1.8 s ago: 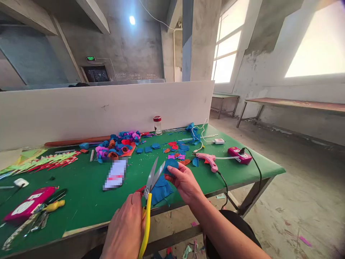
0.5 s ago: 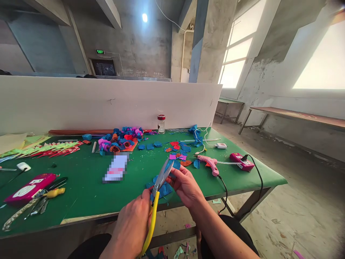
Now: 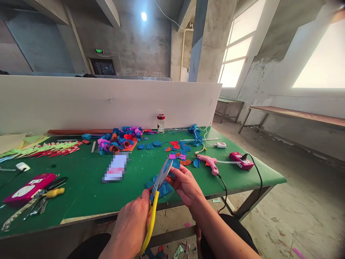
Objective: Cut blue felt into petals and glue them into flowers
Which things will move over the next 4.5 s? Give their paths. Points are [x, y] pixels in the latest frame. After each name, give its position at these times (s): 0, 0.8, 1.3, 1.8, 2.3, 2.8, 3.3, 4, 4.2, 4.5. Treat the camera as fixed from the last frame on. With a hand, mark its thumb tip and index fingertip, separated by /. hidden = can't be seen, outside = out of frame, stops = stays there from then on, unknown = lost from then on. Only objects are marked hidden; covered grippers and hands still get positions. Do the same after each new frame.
scissors with red and yellow handles: [155, 189] [154, 190] [154, 191] [128, 177] [136, 179] [129, 176] [91, 174] [87, 181] [90, 182] [90, 182]
small blue felt petal: [175, 165] [175, 164] [175, 164] [162, 178] [157, 185] [160, 181] [154, 181] [159, 168] [155, 172] [162, 176]
small blue felt petal: hidden hidden hidden hidden hidden hidden hidden hidden [157, 166] [145, 147]
left hand: [145, 210]/[151, 202] [146, 209]/[151, 205] [147, 210]/[150, 211] [148, 189]/[146, 185] [154, 196]/[147, 191] [148, 190]/[140, 185] [93, 187]/[84, 188] [112, 172]/[106, 171] [158, 163]/[155, 164] [148, 145]/[146, 145]
right hand: [170, 167]/[169, 166] [170, 167]/[169, 165] [171, 167]/[170, 166] [162, 182]/[164, 178] [153, 195]/[156, 194] [156, 189]/[157, 194] [161, 180]/[161, 184] [167, 165]/[165, 174] [164, 167]/[161, 178] [170, 162]/[163, 169]

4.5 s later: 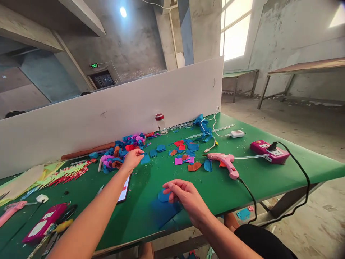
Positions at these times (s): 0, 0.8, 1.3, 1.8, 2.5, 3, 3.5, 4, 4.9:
small blue felt petal: [164, 196] [168, 192] [168, 192] [168, 192] [164, 190] [175, 191] [175, 191] [176, 195] [171, 200]
folded blue felt sheet: [164, 210] [164, 210] [164, 210] [164, 210] [170, 200] [176, 196] [176, 196] [175, 200] [176, 209]
left hand: [148, 155]/[146, 155] [156, 177]/[158, 177] [164, 199]/[169, 199] [165, 199]/[167, 205] [165, 193]/[161, 193] [165, 188]/[157, 183] [170, 192]/[167, 197] [161, 199]/[160, 199] [156, 188]/[157, 190]
right hand: [167, 182]/[163, 189] [192, 168]/[187, 170] [191, 172]/[188, 175] [190, 173]/[186, 176] [185, 177]/[183, 178] [180, 180]/[174, 184] [181, 181]/[177, 188] [181, 177]/[178, 186] [174, 193]/[173, 196]

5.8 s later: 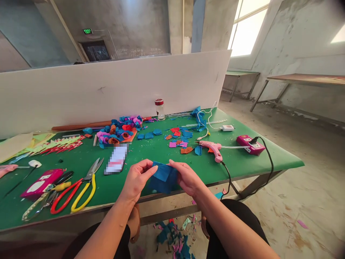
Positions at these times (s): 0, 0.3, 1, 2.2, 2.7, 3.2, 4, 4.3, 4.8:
scissors with red and yellow handles: [88, 178] [88, 178] [88, 178] [87, 179] [84, 181] [96, 193] [126, 224] [135, 217] [145, 215]
small blue felt petal: [162, 172] [164, 174] [160, 173] [174, 155] [170, 150] [165, 145] [172, 203] [166, 211] [175, 210]
folded blue felt sheet: [163, 179] [162, 185] [159, 186] [169, 157] [164, 150] [160, 143] [164, 199] [158, 210] [169, 210]
left hand: [159, 167]/[155, 172] [163, 172]/[159, 177] [161, 174]/[157, 177] [95, 182]/[86, 186] [81, 194]/[79, 196] unknown
right hand: [171, 160]/[165, 170] [163, 175]/[166, 180] [162, 176]/[159, 179] [174, 156]/[175, 159] [170, 152]/[176, 158] [163, 147]/[170, 154] [169, 206]/[176, 208] [165, 216]/[170, 218] [169, 213]/[172, 213]

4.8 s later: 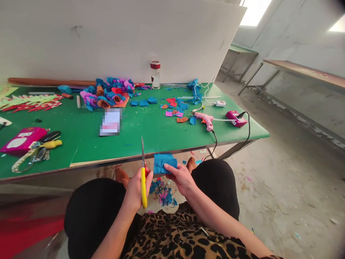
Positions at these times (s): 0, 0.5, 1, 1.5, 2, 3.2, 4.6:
scissors with red and yellow handles: [143, 167] [151, 190] [153, 183] [155, 180] [156, 178] [158, 179] [151, 188]
small blue felt petal: [169, 163] [174, 157] [172, 158] [173, 156] [174, 155] [175, 156] [175, 163]
folded blue felt sheet: [164, 163] [169, 154] [168, 156] [168, 154] [169, 154] [170, 154] [168, 163]
left hand: [153, 175]/[151, 178] [147, 206]/[147, 207] [149, 195]/[150, 195] [152, 193]/[152, 192] [152, 193]/[153, 191] [155, 192]/[155, 190] [143, 199]/[143, 197]
right hand: [165, 165]/[166, 166] [170, 157]/[172, 159] [168, 159]/[169, 161] [170, 158]/[170, 159] [170, 159]/[170, 159] [171, 158]/[171, 159] [170, 167]/[171, 168]

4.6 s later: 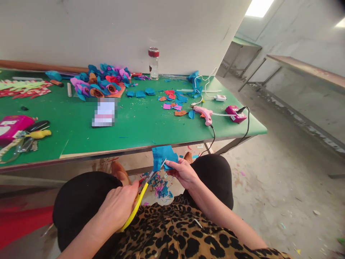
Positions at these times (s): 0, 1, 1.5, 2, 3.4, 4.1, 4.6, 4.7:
scissors with red and yellow handles: [146, 182] [143, 194] [143, 195] [144, 197] [137, 169] [142, 167] [141, 161] [139, 158]
small blue felt petal: [171, 158] [172, 172] [173, 173] [174, 173] [165, 146] [163, 149] [161, 144] [161, 142]
folded blue felt sheet: [164, 158] [161, 174] [162, 175] [163, 175] [151, 146] [147, 150] [144, 143] [143, 140]
left hand: [137, 192]/[138, 190] [133, 203]/[134, 204] [135, 206]/[136, 209] [138, 208]/[138, 210] [131, 179]/[132, 184] [134, 175]/[134, 180] [137, 169]/[133, 177] [135, 167]/[132, 175]
right hand: [166, 162]/[167, 163] [166, 179]/[166, 179] [167, 180]/[166, 179] [168, 181]/[167, 179] [160, 153]/[160, 152] [158, 156]/[155, 154] [156, 149]/[154, 149] [155, 147]/[154, 147]

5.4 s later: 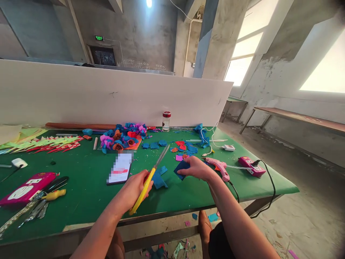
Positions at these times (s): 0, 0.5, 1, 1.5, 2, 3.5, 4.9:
scissors with red and yellow handles: [153, 170] [160, 177] [162, 174] [147, 167] [143, 165] [161, 183] [164, 182]
small blue felt petal: [183, 168] [167, 185] [169, 182] [162, 171] [164, 171] [184, 164] [181, 167]
small blue felt square: [181, 170] [166, 186] [169, 183] [162, 171] [163, 171] [184, 166] [180, 169]
left hand: [153, 180]/[150, 183] [162, 189]/[159, 182] [164, 188]/[162, 179] [160, 174]/[154, 173] [159, 174]/[152, 172] [151, 193]/[157, 188] [157, 195]/[161, 191]
right hand: [178, 175]/[182, 175] [161, 194]/[163, 195] [161, 193]/[162, 192] [162, 177]/[161, 178] [163, 175]/[162, 178] [183, 161]/[181, 161] [179, 165]/[177, 164]

